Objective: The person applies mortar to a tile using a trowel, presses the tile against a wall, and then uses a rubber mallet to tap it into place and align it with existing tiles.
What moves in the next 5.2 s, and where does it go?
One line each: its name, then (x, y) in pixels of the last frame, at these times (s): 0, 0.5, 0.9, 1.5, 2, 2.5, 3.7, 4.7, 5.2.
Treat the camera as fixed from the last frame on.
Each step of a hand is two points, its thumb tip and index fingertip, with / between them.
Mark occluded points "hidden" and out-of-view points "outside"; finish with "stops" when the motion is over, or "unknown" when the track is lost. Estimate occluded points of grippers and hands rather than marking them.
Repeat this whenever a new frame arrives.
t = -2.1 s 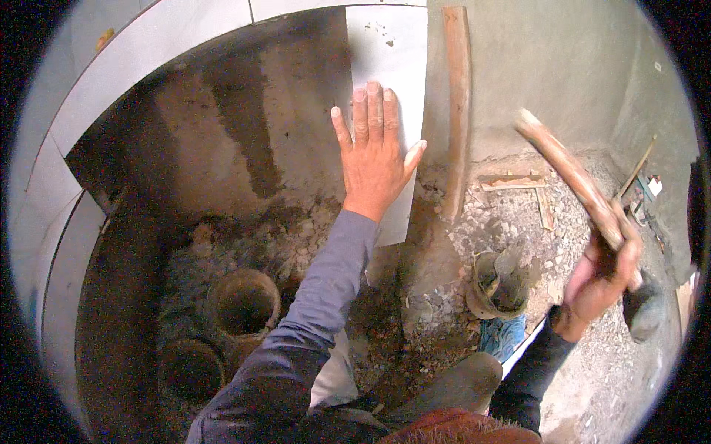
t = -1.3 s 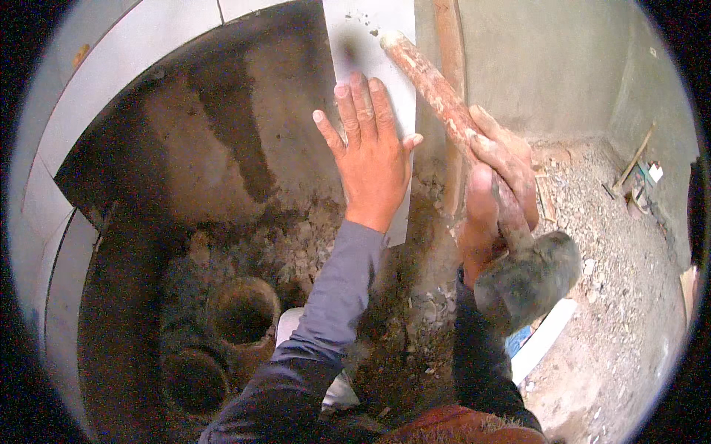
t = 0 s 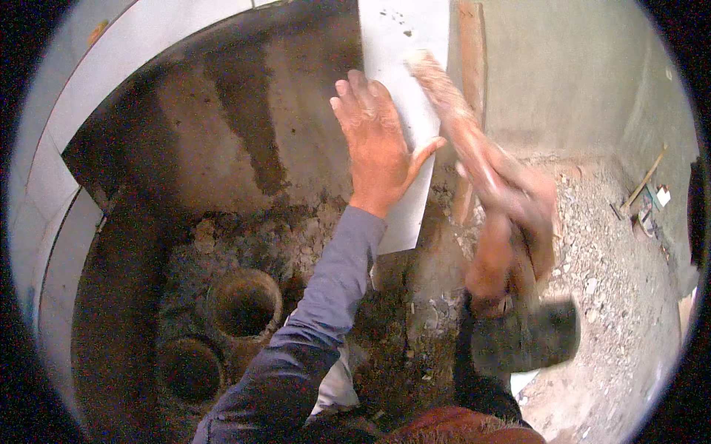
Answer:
rubber mallet with wooden handle: (513, 244) (478, 201) (497, 231) (420, 335) (409, 330) (376, 350) (422, 343) (436, 349) (430, 349)
right hand: (481, 186)/(476, 168) (463, 167)/(452, 142) (496, 184)/(469, 145) (418, 332)/(416, 320) (395, 320)/(399, 315) (357, 338)/(368, 326) (419, 341)/(415, 325) (427, 354)/(431, 312) (425, 363)/(426, 317)

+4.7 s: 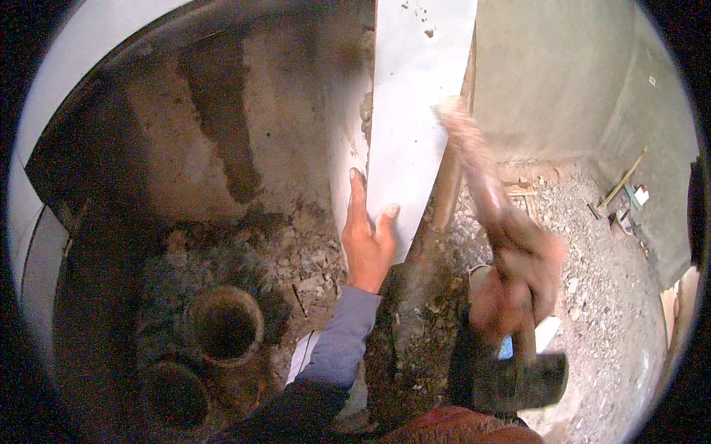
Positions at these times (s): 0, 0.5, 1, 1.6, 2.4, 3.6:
rubber mallet with wooden handle: (515, 289) (512, 288) (545, 254) (521, 264) (535, 296) (525, 245)
left hand: (389, 205)/(352, 170) (383, 205)/(347, 170) (385, 207)/(351, 174) (389, 205)/(349, 169) (384, 204)/(346, 171) (399, 189)/(359, 153)
right hand: (510, 294)/(504, 256) (512, 300)/(501, 261) (554, 250)/(521, 203) (523, 246)/(496, 213) (543, 285)/(516, 252) (522, 221)/(500, 202)

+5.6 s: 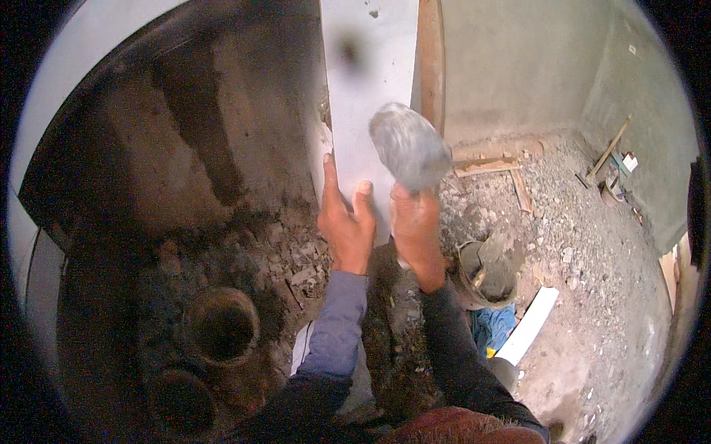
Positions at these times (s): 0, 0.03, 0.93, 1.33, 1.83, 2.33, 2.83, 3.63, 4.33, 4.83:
rubber mallet with wooden handle: (412, 169) (413, 170) (403, 167) (417, 194) (391, 156) (463, 262) (395, 273) (393, 254) (392, 253) (501, 307)
left hand: (364, 190)/(328, 162) (362, 188)/(326, 161) (353, 180)/(319, 153) (352, 182)/(317, 156) (356, 176)/(320, 148) (338, 196)/(324, 184) (315, 225)/(293, 209) (314, 219)/(294, 205) (303, 214)/(287, 201) (316, 215)/(291, 194)
right hand: (388, 192)/(393, 177) (392, 197)/(395, 183) (383, 192)/(394, 169) (391, 193)/(397, 172) (383, 179)/(395, 170) (453, 257)/(444, 266) (394, 282)/(385, 284) (398, 267)/(381, 267) (385, 268)/(378, 257) (521, 335)/(506, 312)

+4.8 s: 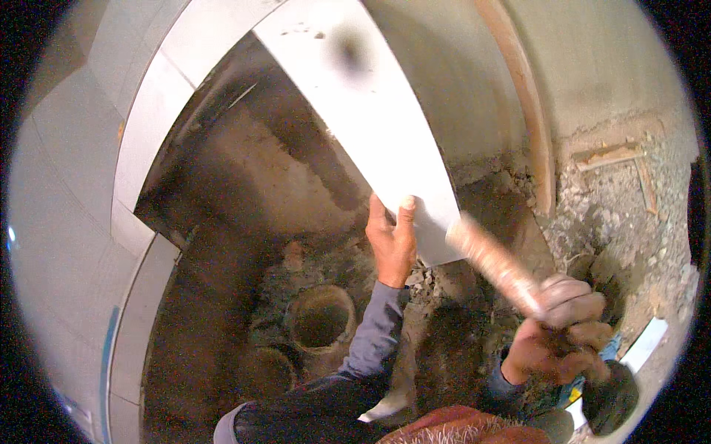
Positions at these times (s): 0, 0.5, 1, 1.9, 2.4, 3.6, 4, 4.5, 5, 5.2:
rubber mallet with wooden handle: (561, 322) (465, 310) (482, 307) (438, 322) (441, 363) hidden (497, 367) stops
left hand: (410, 198)/(392, 180) (410, 194)/(387, 174) (414, 194)/(391, 173) (414, 190)/(387, 172) (419, 191)/(391, 170) (407, 181)/(390, 163) (425, 174)/(383, 149) (404, 225)/(392, 211) (405, 203)/(413, 182) (387, 197)/(394, 176)
right hand: (571, 366)/(565, 330) (488, 313)/(499, 269) (494, 327)/(495, 288) (489, 254)/(478, 225) (488, 284)/(476, 268) (495, 308)/(514, 287) (446, 183)/(428, 145) (439, 161)/(425, 129) (464, 166)/(438, 133) (536, 242)/(540, 217)

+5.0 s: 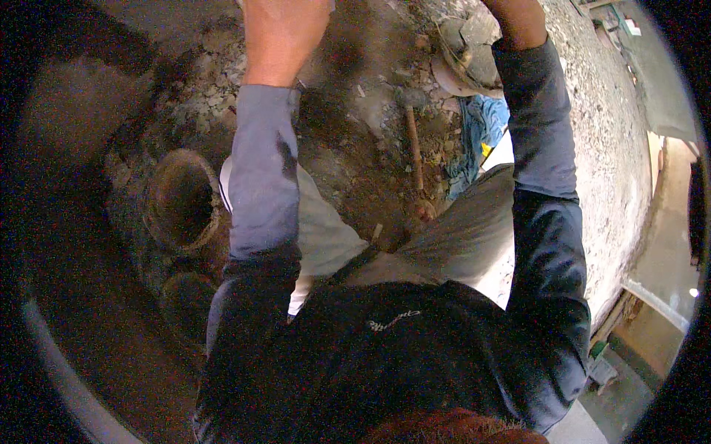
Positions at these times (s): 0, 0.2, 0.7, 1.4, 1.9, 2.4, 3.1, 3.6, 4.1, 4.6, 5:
right hand: outside outside (397, 75)/(407, 63) unknown

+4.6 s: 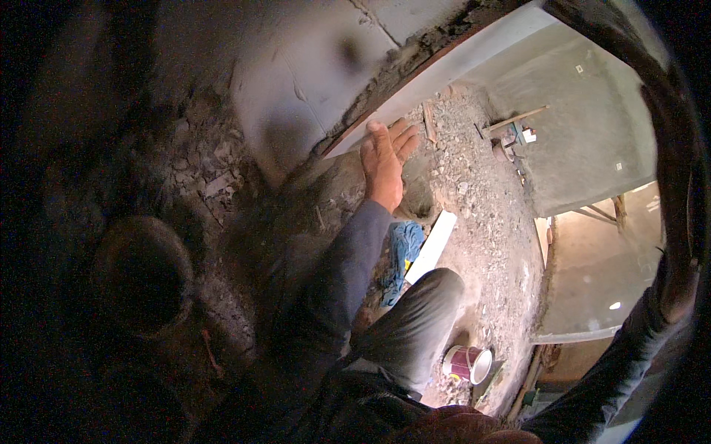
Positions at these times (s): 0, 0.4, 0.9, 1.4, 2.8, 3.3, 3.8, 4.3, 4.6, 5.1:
small flat-bladed trowel: (494, 27) (527, 39) (498, 135) (356, 166) hidden hidden (336, 168) (333, 130) (371, 106) (408, 79)
left hand: (360, 116)/(383, 113) (359, 115)/(379, 112) (395, 131)/(396, 140) (336, 126)/(293, 88) (354, 102)/(306, 52) (369, 87)/(463, 26) (376, 98)/(453, 25) (371, 100)/(449, 27) (368, 100)/(447, 26) (366, 91)/(426, 20)

